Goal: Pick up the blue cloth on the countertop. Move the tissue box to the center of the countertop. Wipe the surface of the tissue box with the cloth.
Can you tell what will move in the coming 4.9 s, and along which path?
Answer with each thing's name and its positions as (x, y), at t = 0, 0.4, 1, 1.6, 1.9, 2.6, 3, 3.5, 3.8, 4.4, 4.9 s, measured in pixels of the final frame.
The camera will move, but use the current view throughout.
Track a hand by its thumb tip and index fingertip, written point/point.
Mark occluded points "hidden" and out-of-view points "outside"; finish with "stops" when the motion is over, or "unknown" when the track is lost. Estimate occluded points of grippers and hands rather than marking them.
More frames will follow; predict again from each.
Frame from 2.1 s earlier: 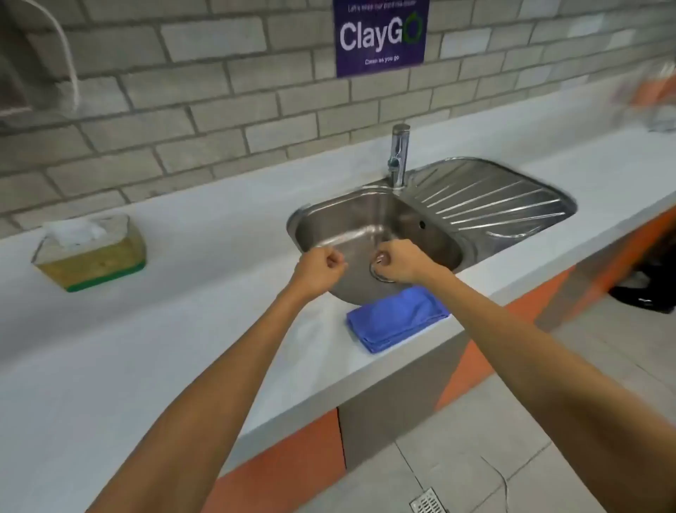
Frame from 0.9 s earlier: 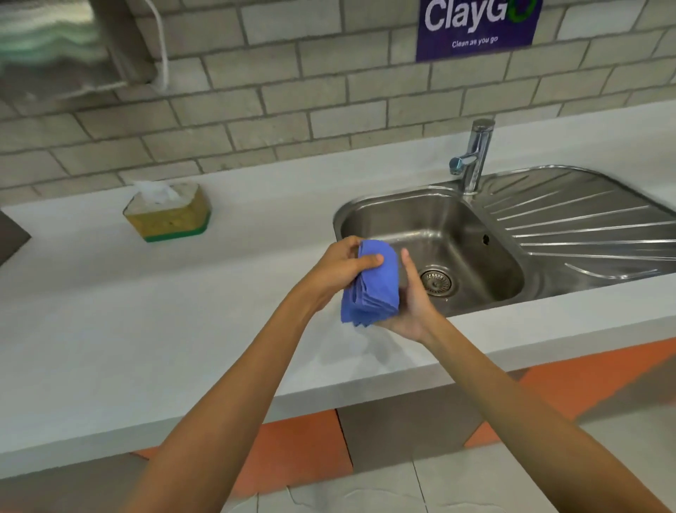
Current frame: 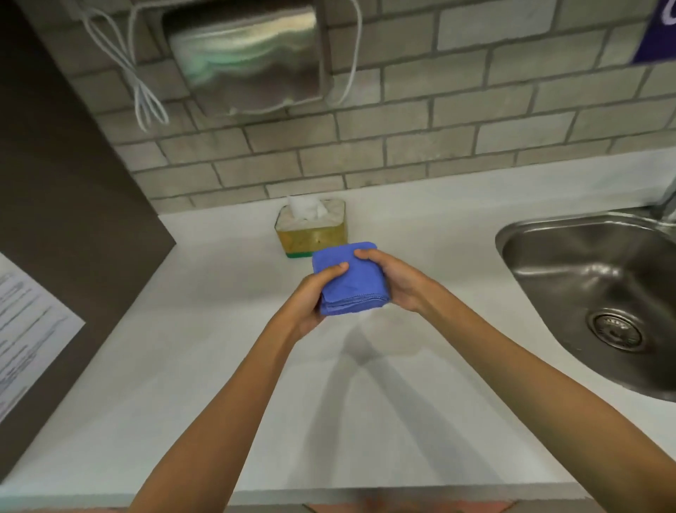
blue folded cloth: (350, 279) (291, 264) (257, 235) (270, 228) (264, 256) (258, 303) (260, 294) (260, 279) (264, 265) (278, 261) (280, 263)
yellow and green tissue box: (312, 226) (312, 226) (312, 226) (314, 232) (314, 258) (319, 305) (318, 298) (316, 284) (316, 275) (321, 272) (320, 270)
left hand: (347, 263)/(359, 262) (278, 247)/(298, 252) (252, 226)/(261, 228) (283, 228)/(278, 227) (277, 255)/(274, 256) (268, 286)/(267, 296) (268, 277)/(267, 289) (267, 252)/(269, 271) (265, 263)/(277, 276) (293, 269)/(271, 244) (298, 285)/(297, 256)
right hand: (352, 254)/(343, 263) (306, 232)/(306, 242) (343, 211)/(351, 220) (345, 225)/(345, 233) (350, 250)/(350, 257) (364, 275)/(359, 292) (353, 319)/(356, 263) (347, 315)/(348, 247) (343, 307)/(346, 249) (345, 299)/(348, 249) (348, 298)/(349, 248)

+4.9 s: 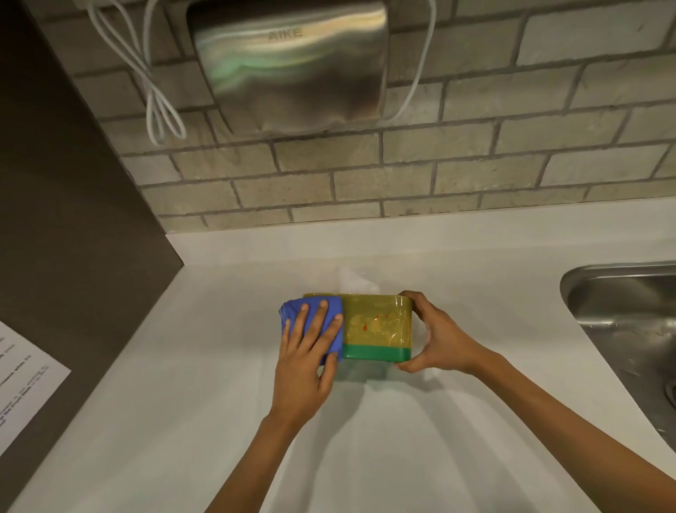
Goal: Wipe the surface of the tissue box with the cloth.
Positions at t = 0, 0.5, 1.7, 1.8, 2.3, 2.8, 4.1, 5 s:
blue folded cloth: (314, 323) (325, 323) (370, 306) (375, 313) (384, 311) (309, 307) (330, 353) (345, 371)
left hand: (333, 348)/(333, 310) (357, 334)/(343, 296) (392, 319)/(386, 289) (399, 333)/(396, 305) (410, 329)/(404, 303) (316, 308)/(295, 293) (335, 326)/(315, 341) (363, 346)/(335, 347)
right hand: (395, 368)/(394, 300) (398, 365)/(400, 300) (395, 364)/(398, 300) (397, 362)/(399, 300) (398, 362)/(398, 302) (390, 368)/(395, 299) (385, 401)/(384, 341) (394, 328)/(386, 319)

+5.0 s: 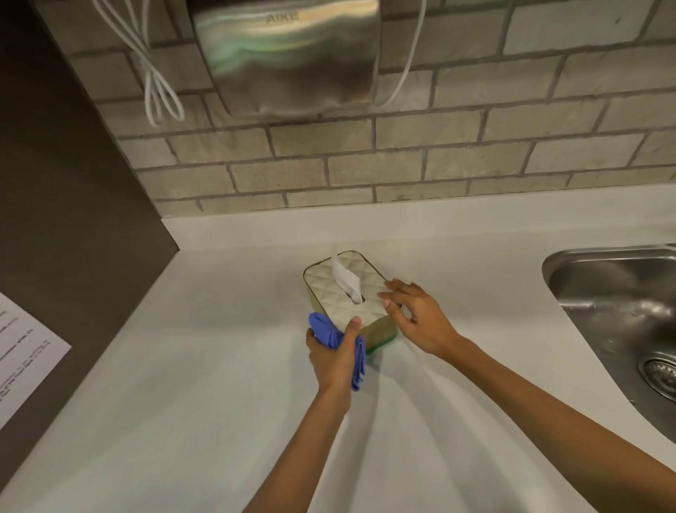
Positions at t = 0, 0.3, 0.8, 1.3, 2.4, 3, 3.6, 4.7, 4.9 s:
blue folded cloth: (338, 343) (331, 336) (292, 303) (311, 327) (305, 309) (317, 271) (322, 284) (359, 300) (329, 296)
yellow and green tissue box: (351, 299) (357, 299) (347, 293) (347, 288) (363, 308) (370, 295) (364, 294) (368, 292) (362, 291)
left hand: (355, 318)/(329, 322) (361, 319)/(327, 323) (308, 290)/(294, 290) (311, 301)/(309, 308) (317, 264)/(310, 303) (332, 270)/(316, 250) (339, 288)/(330, 268) (378, 302)/(369, 282) (347, 296)/(335, 276)
right hand: (385, 302)/(377, 295) (392, 305)/(387, 307) (400, 261)/(401, 256) (390, 269)/(385, 265) (397, 275)/(414, 300) (397, 266)/(399, 273) (389, 273)/(397, 268) (397, 273)/(411, 264) (387, 272)/(402, 264)

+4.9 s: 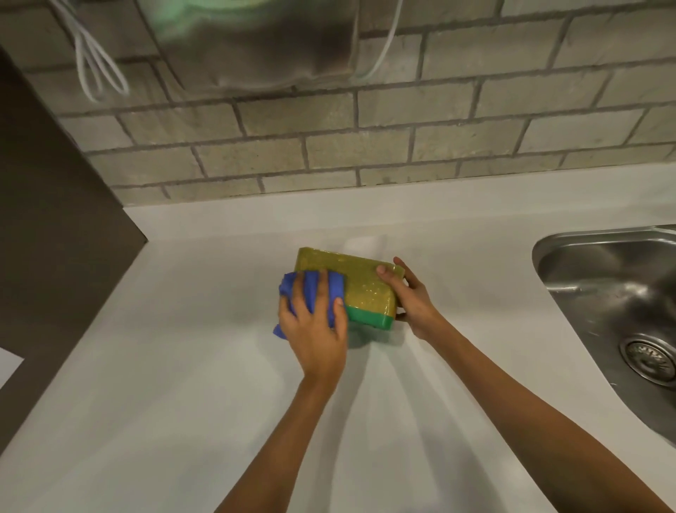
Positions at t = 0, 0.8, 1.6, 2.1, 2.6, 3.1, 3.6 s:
blue folded cloth: (314, 296) (310, 261) (301, 277) (313, 308) (318, 314) (314, 313) (309, 318)
left hand: (333, 297)/(320, 274) (322, 257)/(307, 238) (305, 274)/(286, 259) (310, 281)/(287, 292) (355, 306)/(314, 298) (333, 299)/(313, 299) (328, 299)/(299, 303)
right hand: (376, 268)/(392, 257) (382, 276)/(398, 255) (380, 273)/(390, 254) (359, 320)/(407, 252) (385, 293)/(404, 261) (400, 290)/(389, 279) (379, 302)/(364, 300)

